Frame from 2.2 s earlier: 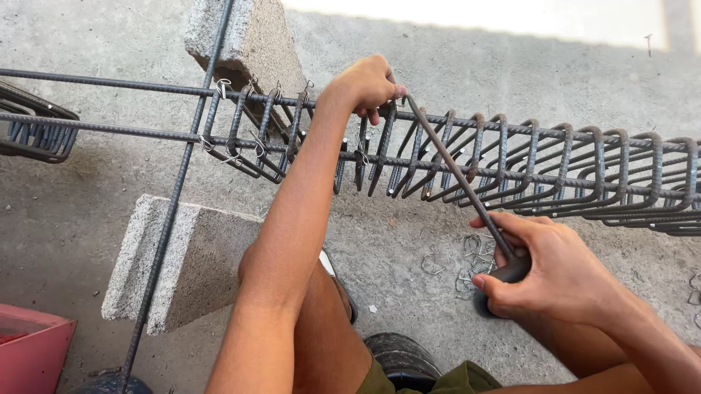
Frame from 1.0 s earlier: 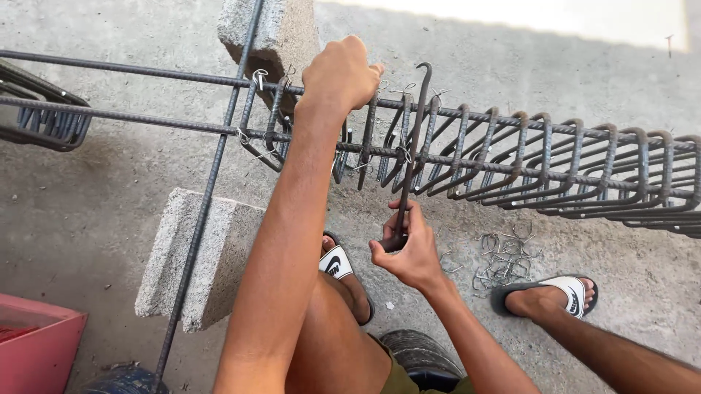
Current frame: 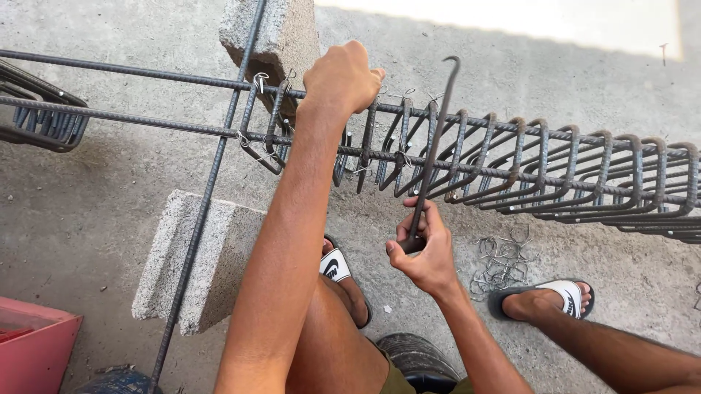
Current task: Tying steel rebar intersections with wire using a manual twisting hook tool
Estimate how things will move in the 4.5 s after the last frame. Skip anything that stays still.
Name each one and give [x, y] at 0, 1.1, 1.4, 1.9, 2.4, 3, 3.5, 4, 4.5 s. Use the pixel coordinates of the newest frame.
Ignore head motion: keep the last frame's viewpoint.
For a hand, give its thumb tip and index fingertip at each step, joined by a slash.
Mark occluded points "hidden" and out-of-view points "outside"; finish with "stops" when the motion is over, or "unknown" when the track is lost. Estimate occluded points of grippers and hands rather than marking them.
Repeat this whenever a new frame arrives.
steel twisting hook tool: [432, 155] [412, 151] [412, 149] [412, 146] [414, 149] [408, 152] [387, 154] [384, 156] [410, 151]
right hand: [392, 245]/[405, 205] [392, 223]/[392, 187] [388, 222]/[392, 186] [395, 216]/[394, 180] [388, 223]/[392, 185] [391, 218]/[389, 183] [364, 238]/[370, 192] [365, 240]/[368, 194] [397, 221]/[394, 184]

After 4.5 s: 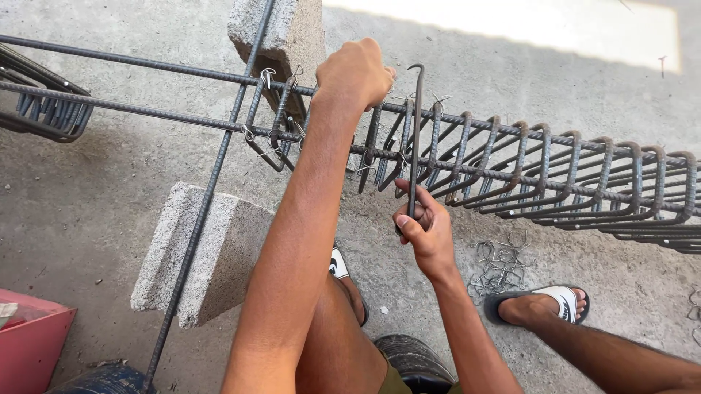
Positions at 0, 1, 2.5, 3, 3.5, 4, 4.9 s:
steel twisting hook tool: [415, 151] [431, 154] [442, 159] [418, 159] [414, 154] [417, 152] [679, 123]
left hand: [391, 70]/[367, 76] [389, 71]/[367, 77] [401, 77]/[381, 79] [403, 79]/[378, 80] [402, 79]/[383, 80] [403, 76]/[382, 83] [494, 171]/[455, 177]
right hand: [401, 221]/[398, 184] [403, 233]/[408, 190] [407, 227]/[413, 193] [388, 237]/[394, 194] [401, 219]/[397, 184] [400, 219]/[399, 184] [625, 228]/[635, 178]

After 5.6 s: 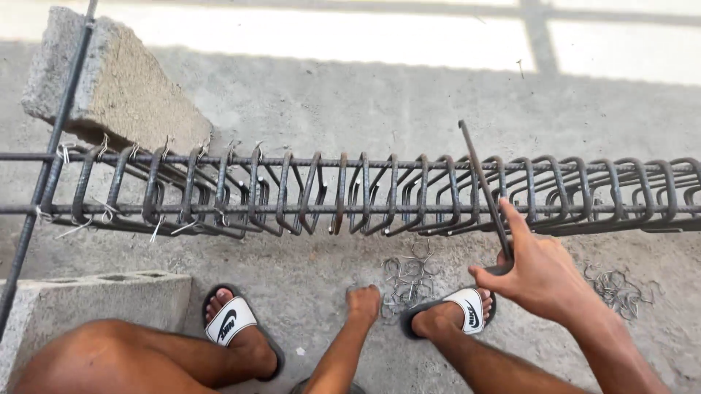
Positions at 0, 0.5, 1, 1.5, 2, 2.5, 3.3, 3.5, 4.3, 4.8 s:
steel twisting hook tool: [487, 195] [473, 187] [464, 174] [458, 179] [441, 167] stops
short piece of tie wire: hidden hidden hidden hidden hidden [375, 224] [368, 216] [369, 224] [358, 251] [351, 268]
left hand: [370, 300]/[369, 294] [361, 294]/[361, 290] [357, 294]/[359, 295] [371, 308]/[368, 308] [404, 273]/[399, 282] [366, 220]/[374, 228] [355, 198]/[366, 226] [360, 208]/[362, 243] [346, 243]/[332, 270] [337, 263]/[322, 283]
right hand: [473, 274]/[508, 199] [452, 266]/[489, 194] [436, 241]/[474, 191] [445, 223]/[481, 182] [406, 237]/[410, 223] [384, 232]/[382, 233] [370, 233]/[373, 231] [366, 244]/[376, 245] [378, 255]/[371, 255] [369, 278]/[369, 290]

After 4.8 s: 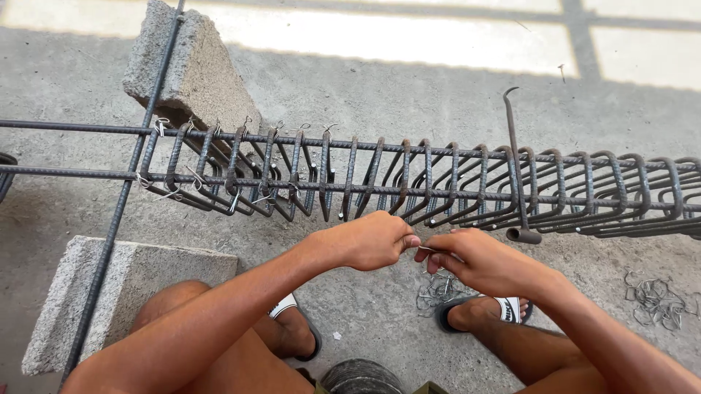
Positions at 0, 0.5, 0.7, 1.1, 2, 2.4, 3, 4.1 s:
short piece of tie wire: [423, 248] [422, 246] [422, 244] [430, 220] [434, 222] [424, 248] [433, 265] [428, 272]
left hand: [413, 242]/[392, 261] [406, 248]/[396, 263] [402, 249]/[396, 262] [415, 215]/[413, 249] [423, 218]/[412, 243] [419, 243]/[401, 259] [421, 260]/[403, 264] [420, 262]/[395, 276]
right hand: [440, 260]/[438, 272] [430, 248]/[455, 271] [430, 245]/[452, 269] [448, 224]/[457, 238] [442, 237]/[453, 233] [435, 254]/[441, 262] [440, 271]/[460, 294] [426, 291]/[457, 310]

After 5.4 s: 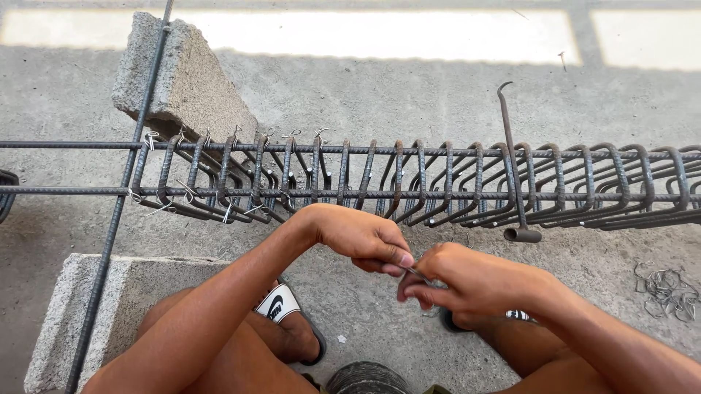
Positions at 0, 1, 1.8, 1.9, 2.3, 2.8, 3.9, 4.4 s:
short piece of tie wire: [413, 271] [403, 215] [413, 171] [412, 172] [410, 189] [419, 194] [423, 202] [434, 205]
left hand: [407, 263]/[379, 272] [397, 204]/[385, 233] [417, 132]/[421, 181] [418, 136]/[416, 188] [422, 165]/[401, 217] [433, 194]/[402, 224] [425, 190]/[412, 217] [436, 182]/[422, 219]
right hand: [413, 294]/[405, 301] [411, 220]/[416, 232] [429, 192]/[423, 208] [429, 191]/[425, 209] [427, 202]/[422, 222] [428, 206]/[432, 237] [428, 208]/[443, 243] [454, 210]/[443, 240]

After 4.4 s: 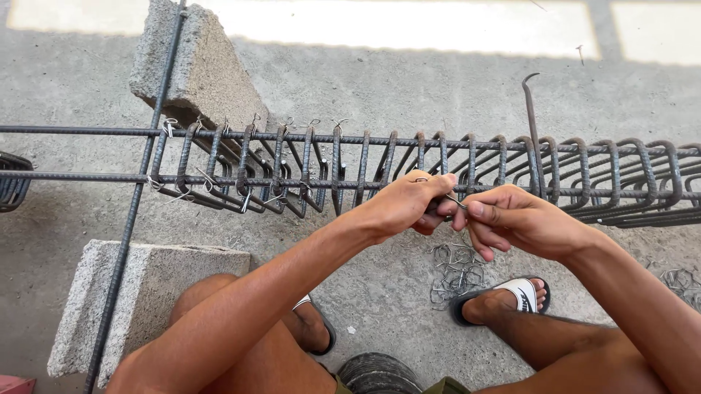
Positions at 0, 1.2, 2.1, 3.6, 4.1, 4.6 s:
short piece of tie wire: [452, 199] [380, 227] [364, 212] [347, 206] [355, 205] [355, 196]
left hand: [454, 176]/[440, 213] [341, 162]/[329, 161] [330, 153]/[333, 153] [328, 163]/[330, 159] [324, 158]/[328, 151] [332, 152]/[330, 155]
right hand: [472, 205]/[459, 235] [403, 248]/[397, 253] [373, 221]/[360, 220] [349, 214]/[349, 210] [359, 209]/[357, 207] [363, 205]/[351, 207]

